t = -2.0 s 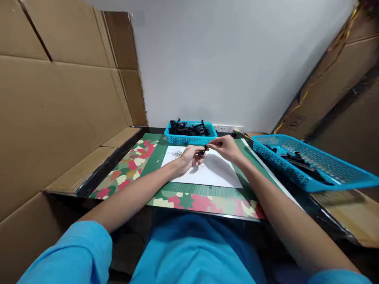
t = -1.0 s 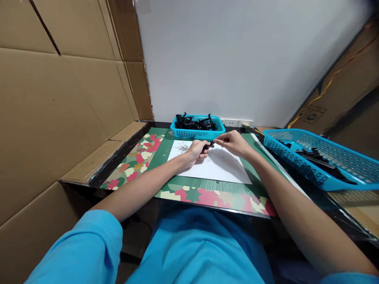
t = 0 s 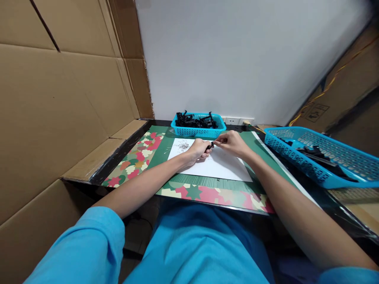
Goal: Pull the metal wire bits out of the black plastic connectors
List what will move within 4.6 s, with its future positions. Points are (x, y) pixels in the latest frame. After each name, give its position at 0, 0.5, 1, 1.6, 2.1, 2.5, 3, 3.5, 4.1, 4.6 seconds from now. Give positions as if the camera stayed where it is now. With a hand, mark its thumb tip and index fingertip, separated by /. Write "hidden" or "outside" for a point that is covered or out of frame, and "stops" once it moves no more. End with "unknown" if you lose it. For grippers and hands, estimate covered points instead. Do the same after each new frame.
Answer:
black plastic connector: (210, 146) (209, 145) (212, 145) (214, 147) (214, 147) (214, 148) (212, 148) (208, 143) (204, 138) (203, 138)
left hand: (213, 144)/(212, 146) (213, 142)/(212, 146) (214, 150)/(213, 148) (214, 154)/(210, 154) (214, 153)/(210, 155) (214, 152)/(211, 155) (214, 151)/(211, 155) (212, 145)/(213, 146) (205, 142)/(206, 136) (205, 140)/(207, 135)
right hand: (215, 142)/(217, 146) (215, 143)/(214, 141) (221, 141)/(216, 136) (221, 130)/(221, 138) (217, 136)/(219, 142) (216, 136)/(218, 143) (216, 137)/(217, 144) (219, 132)/(220, 142) (208, 159)/(212, 159) (213, 148)/(215, 151)

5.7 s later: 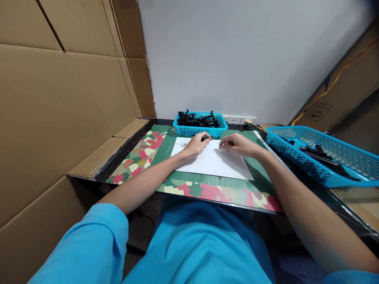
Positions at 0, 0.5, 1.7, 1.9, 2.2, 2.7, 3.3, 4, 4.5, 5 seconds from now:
left hand: (209, 139)/(211, 140) (210, 140)/(212, 142) (211, 143)/(215, 144) (211, 143)/(215, 144) (211, 143)/(215, 144) (214, 144)/(219, 147) (216, 135)/(216, 141) (216, 136)/(218, 140) (216, 135)/(213, 142) (212, 131)/(218, 136)
right hand: (220, 148)/(220, 150) (223, 151)/(224, 151) (220, 153)/(219, 154) (220, 152)/(220, 153) (219, 153)/(220, 154) (219, 141)/(220, 143) (216, 135)/(216, 136) (218, 135)/(218, 137) (216, 138)/(217, 140) (218, 135)/(219, 136)

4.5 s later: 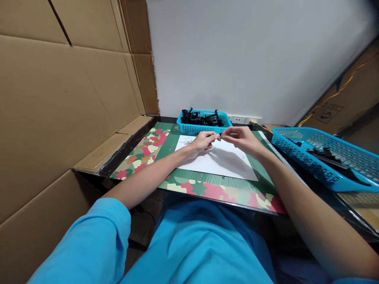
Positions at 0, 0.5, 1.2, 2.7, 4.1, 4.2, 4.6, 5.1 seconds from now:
black plastic connector: (214, 138) (212, 137) (218, 125) (222, 132) (220, 144) (220, 145) (222, 144) (223, 140)
left hand: (221, 134)/(218, 141) (217, 130)/(222, 135) (226, 137)/(221, 129) (223, 133)/(226, 142) (222, 140)/(222, 150) (223, 140)/(221, 150) (223, 143)/(221, 150) (225, 140)/(225, 146)
right hand: (221, 137)/(222, 139) (223, 134)/(223, 135) (224, 131)/(224, 132) (235, 123)/(225, 126) (221, 130)/(222, 142) (221, 131)/(222, 142) (222, 127)/(223, 140) (226, 132)/(227, 140)

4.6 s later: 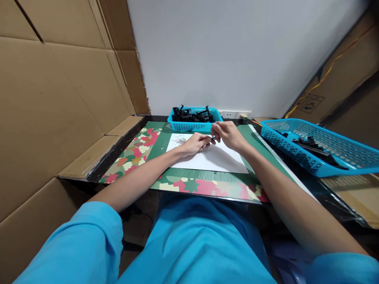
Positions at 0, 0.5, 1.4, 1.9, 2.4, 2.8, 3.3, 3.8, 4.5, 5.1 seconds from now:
black plastic connector: (213, 140) (213, 136) (211, 135) (212, 132) (209, 128) (209, 128) (214, 130) (214, 129) (213, 125) (212, 123)
left hand: (213, 139)/(213, 146) (215, 136)/(216, 142) (214, 135)/(211, 144) (213, 133)/(210, 142) (209, 129)/(208, 139) (210, 130)/(209, 138) (215, 136)/(214, 140) (214, 136)/(210, 139) (212, 129)/(215, 132) (211, 127)/(212, 132)
right hand: (212, 123)/(214, 136) (215, 127)/(217, 136) (211, 137)/(215, 140) (218, 129)/(214, 130) (221, 142)/(223, 144) (225, 166)/(226, 163) (218, 133)/(219, 134) (216, 132)/(218, 135) (217, 129)/(219, 131) (216, 129)/(216, 129)

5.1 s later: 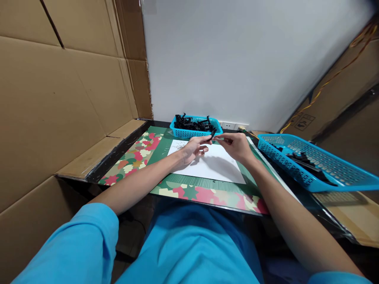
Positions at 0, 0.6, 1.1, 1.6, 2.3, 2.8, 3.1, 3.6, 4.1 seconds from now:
black plastic connector: (213, 133) (212, 134) (211, 132) (206, 138) (212, 135) (209, 142) (211, 149) stops
left hand: (212, 137)/(212, 141) (214, 141)/(214, 141) (217, 143)/(215, 143) (217, 142)/(219, 149) (214, 138)/(214, 142) (211, 133)/(206, 145) (209, 132)/(201, 144) (210, 138)/(201, 147) (211, 139)/(201, 146)

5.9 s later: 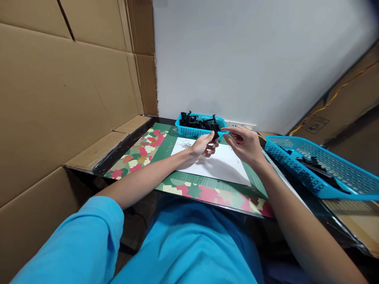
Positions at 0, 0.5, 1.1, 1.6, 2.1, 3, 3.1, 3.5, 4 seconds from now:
left hand: (217, 131)/(216, 142) (219, 140)/(215, 148) (217, 140)/(216, 148) (216, 140)/(215, 147) (214, 140)/(213, 146) (213, 139)/(211, 146) (213, 139)/(211, 146) (216, 137)/(212, 145) (215, 136)/(212, 144)
right hand: (227, 135)/(221, 131) (225, 135)/(225, 137) (221, 136)/(221, 138) (219, 137)/(220, 140) (218, 137)/(219, 141) (216, 138)/(218, 141) (215, 138)/(218, 142) (219, 135)/(222, 139) (223, 134)/(223, 137)

